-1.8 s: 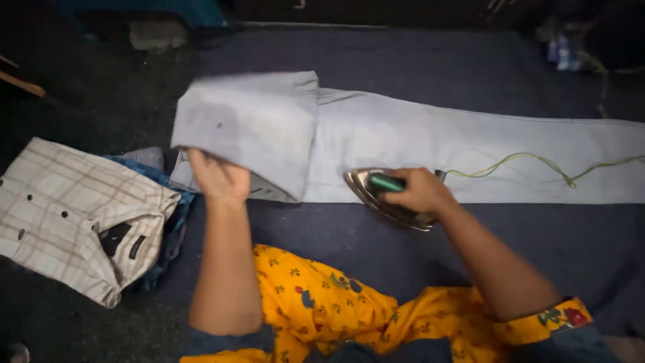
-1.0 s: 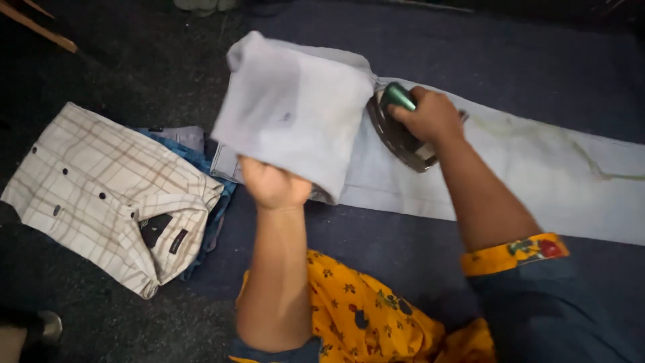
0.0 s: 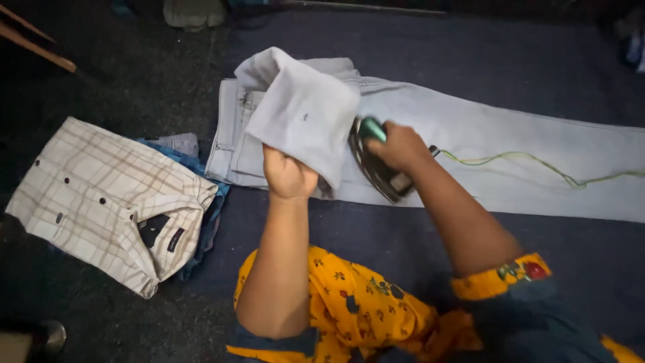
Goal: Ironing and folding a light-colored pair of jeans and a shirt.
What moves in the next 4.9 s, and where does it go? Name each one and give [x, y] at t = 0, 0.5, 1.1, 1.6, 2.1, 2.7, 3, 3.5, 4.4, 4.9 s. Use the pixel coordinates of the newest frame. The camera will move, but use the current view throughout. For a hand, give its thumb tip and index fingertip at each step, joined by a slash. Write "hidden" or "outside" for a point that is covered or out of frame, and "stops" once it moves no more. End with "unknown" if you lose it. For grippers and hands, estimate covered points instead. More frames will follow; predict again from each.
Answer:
light blue jeans: [388, 121] [445, 175] [428, 167] [419, 160] [364, 161] [353, 162] [353, 163] [358, 161] [348, 154] [359, 154]
green-handled electric iron: [383, 159] [499, 246] [604, 270] stops
left hand: [272, 127]/[289, 99] [443, 231]/[464, 191] [409, 219]/[415, 186] [386, 177]/[380, 149] [214, 133]/[199, 125] [210, 138]/[207, 147] [206, 139]/[205, 148] [195, 139]/[193, 147] [186, 144]/[185, 149] [196, 136]/[191, 140]
right hand: [371, 142]/[385, 133] [513, 263]/[502, 229] [548, 242]/[561, 218] [489, 138]/[474, 146] [384, 115]/[382, 110] [387, 91]/[384, 86] [382, 102]/[375, 93] [407, 85]/[412, 82] [392, 82]/[399, 72] [398, 114]/[402, 100]

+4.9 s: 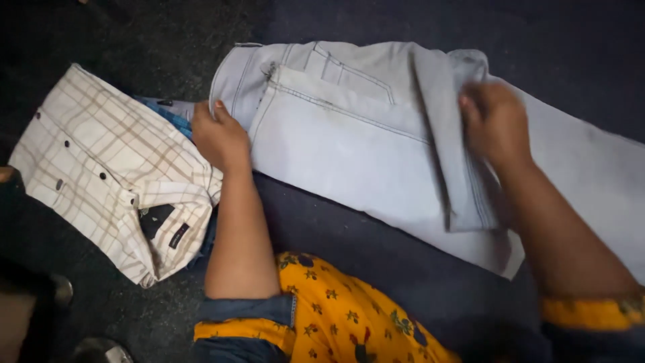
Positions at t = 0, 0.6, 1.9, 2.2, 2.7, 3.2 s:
light blue jeans: [403, 149] [424, 136] [505, 150] [469, 129] [453, 126] [445, 128]
left hand: [218, 103]/[211, 108] [214, 101]/[206, 99] [301, 128]/[237, 111] [407, 179]/[389, 137] [427, 213]/[439, 193] [402, 152]/[400, 132]
right hand: [458, 105]/[467, 87] [582, 119]/[585, 114] [568, 199]/[603, 204] [598, 176]/[623, 177] outside outside

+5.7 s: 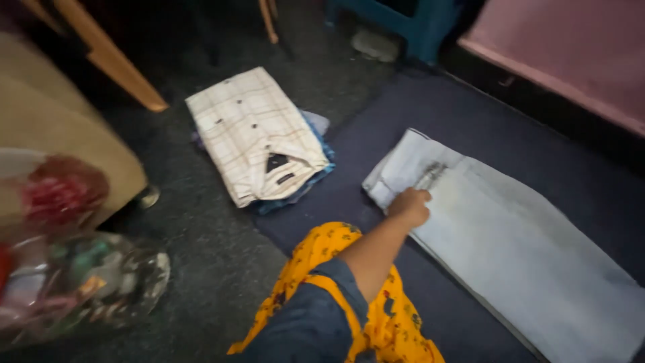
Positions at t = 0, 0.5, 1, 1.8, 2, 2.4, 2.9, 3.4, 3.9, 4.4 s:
light blue jeans: [509, 237] [513, 253] [536, 256] [536, 256] [536, 256] [536, 256] [536, 256] [536, 256] [536, 256] [529, 259]
green-handled electric iron: hidden outside outside [632, 334] [618, 355] outside [535, 274] [573, 340] outside outside
left hand: [420, 212]/[426, 203] [412, 205]/[426, 191] [452, 237]/[463, 214] [453, 278]/[468, 223] [452, 272]/[464, 215] [442, 268]/[458, 213] [440, 264]/[455, 210] [443, 261]/[459, 208] [437, 223]/[438, 182] [452, 204]/[450, 183]

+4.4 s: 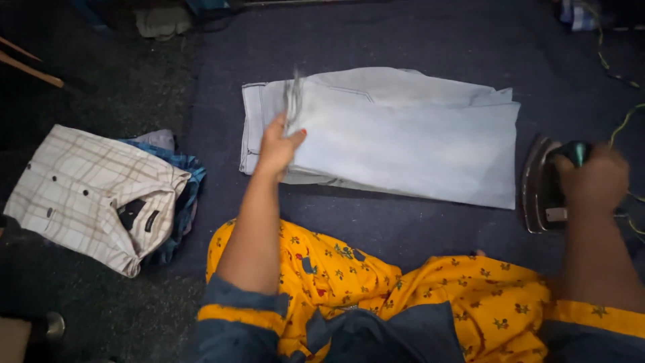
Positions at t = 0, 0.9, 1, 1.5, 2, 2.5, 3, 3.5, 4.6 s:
light blue jeans: [383, 138] [398, 125] [431, 123] [410, 134] [398, 158] [396, 156] [392, 164] [376, 149] [376, 149]
green-handled electric iron: [554, 184] [556, 188] [556, 188] [556, 188] [556, 188] [556, 188] [557, 202] [534, 203] [413, 138]
left hand: [303, 133]/[293, 114] [372, 165]/[358, 130] [400, 171]/[388, 134] [430, 197]/[426, 158] [348, 163]/[333, 131] [344, 182]/[325, 151] [337, 180]/[324, 149] [330, 181]/[327, 151] [370, 166]/[357, 136]
right hand: [557, 161]/[593, 157] [524, 138]/[529, 94] [565, 130]/[571, 79] [458, 140]/[475, 74] [457, 159]/[460, 124] [443, 176]/[468, 165] [555, 169]/[609, 146] [552, 175]/[549, 185] [412, 109]/[431, 119]

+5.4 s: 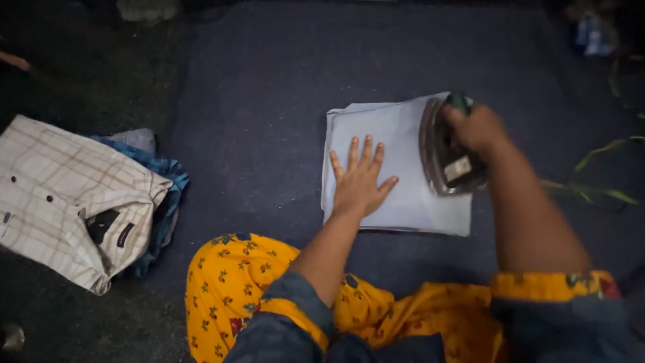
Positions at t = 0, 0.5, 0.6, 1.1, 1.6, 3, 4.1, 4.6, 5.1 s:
light blue jeans: [399, 166] [399, 166] [399, 166] [399, 166] [399, 166] [413, 155] stops
green-handled electric iron: [451, 146] [453, 222] [435, 219] [392, 159] [417, 197] [551, 198] [447, 149] [466, 181] [521, 202]
left hand: [397, 178]/[382, 143] [362, 162]/[344, 138] [354, 152]/[337, 133] [352, 156]/[336, 137] [354, 157]/[339, 136] [324, 144]/[337, 119] [385, 192]/[371, 143] stops
right hand: [447, 108]/[459, 122] [447, 221]/[448, 205] [427, 218]/[432, 201] [376, 125]/[396, 136] [404, 190]/[418, 175] [582, 164]/[580, 182] [447, 120]/[458, 135] [455, 161]/[467, 161] [521, 175]/[538, 184]

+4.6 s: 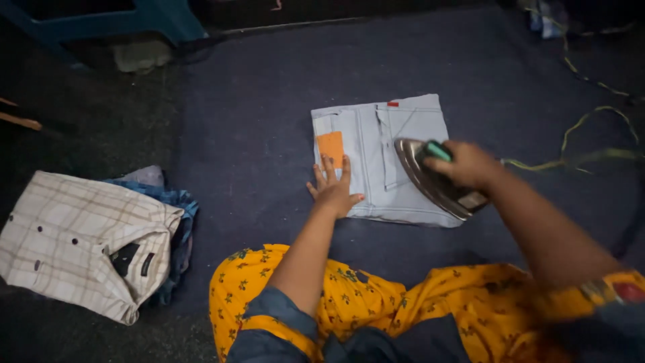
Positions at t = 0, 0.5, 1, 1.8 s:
light blue jeans: [383, 161] [383, 161] [383, 161] [309, 161]
green-handled electric iron: [440, 177] [498, 189] [544, 180] [526, 203]
left hand: [364, 198]/[345, 155] [364, 196]/[345, 155] [360, 190]/[339, 149] [263, 162]/[271, 147]
right hand: [424, 161]/[438, 159] [491, 164]/[510, 169] [546, 167]/[568, 149] [428, 197]/[432, 187]

